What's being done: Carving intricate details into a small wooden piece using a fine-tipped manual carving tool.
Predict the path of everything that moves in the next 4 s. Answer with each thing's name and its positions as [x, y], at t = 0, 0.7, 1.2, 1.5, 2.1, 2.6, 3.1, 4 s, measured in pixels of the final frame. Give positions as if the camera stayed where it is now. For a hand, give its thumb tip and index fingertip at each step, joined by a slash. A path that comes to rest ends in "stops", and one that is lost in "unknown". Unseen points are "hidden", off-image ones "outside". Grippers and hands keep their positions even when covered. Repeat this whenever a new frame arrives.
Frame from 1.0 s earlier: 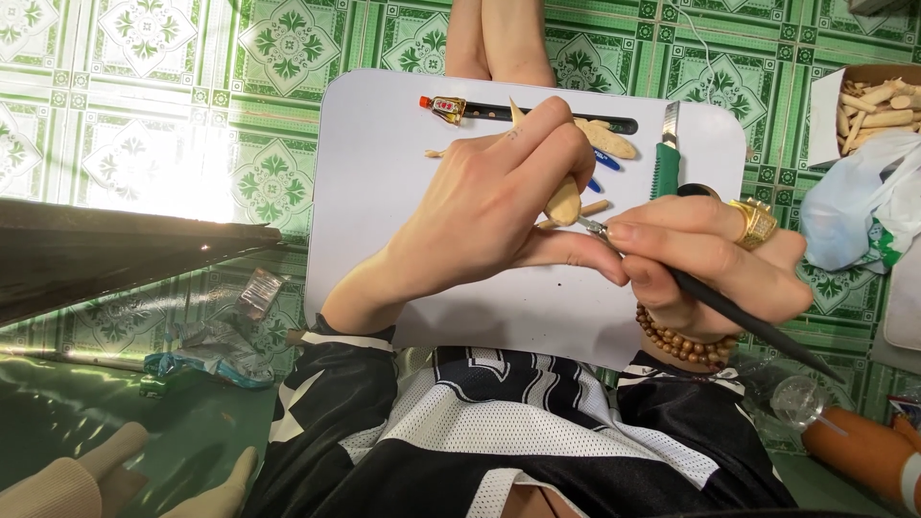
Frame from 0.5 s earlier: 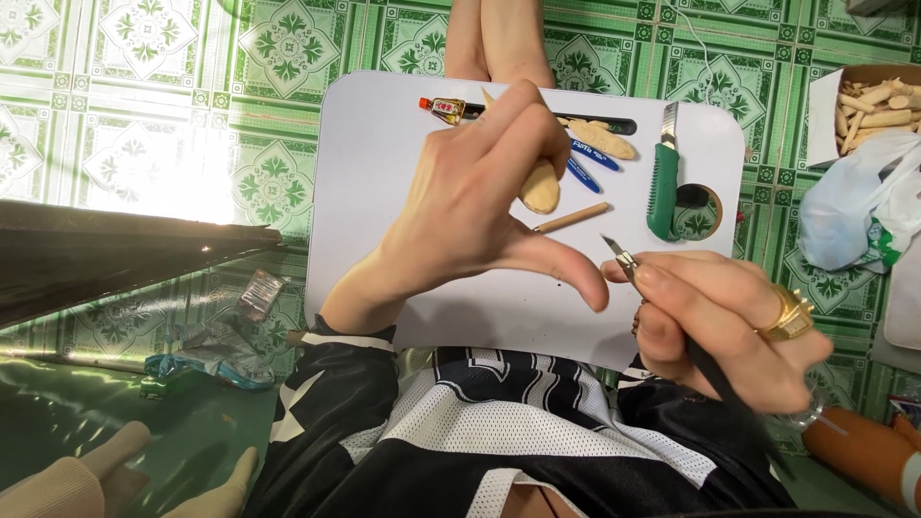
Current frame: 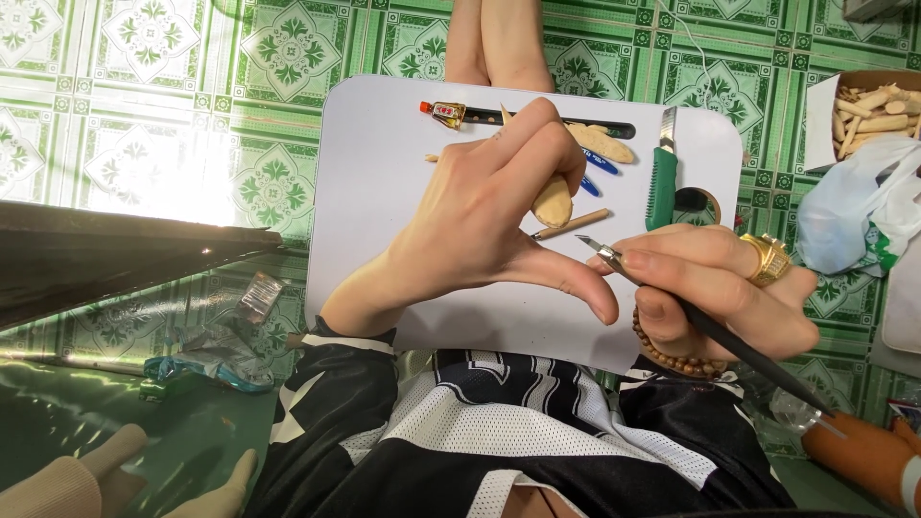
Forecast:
small pale wooden carving piece: [548, 196] [555, 193] [562, 220] [537, 230] [559, 204] [557, 195] [572, 215] [567, 217]
black-handled fine carving knife: [705, 327] [691, 281] [682, 353] [719, 363] [714, 307] [712, 282] [699, 336] [686, 347]
left hand: [614, 315]/[549, 186] [618, 278]/[561, 182] [621, 320]/[566, 207] [613, 341]/[538, 220] [621, 310]/[568, 204] [621, 271]/[559, 193] [624, 282]/[580, 188] [612, 278]/[567, 192]
right hand: [652, 281]/[624, 255] [620, 238]/[605, 224] [629, 305]/[623, 271] [676, 308]/[661, 269] [663, 252]/[634, 247] [645, 230]/[630, 215] [634, 289]/[636, 245] [617, 296]/[618, 260]

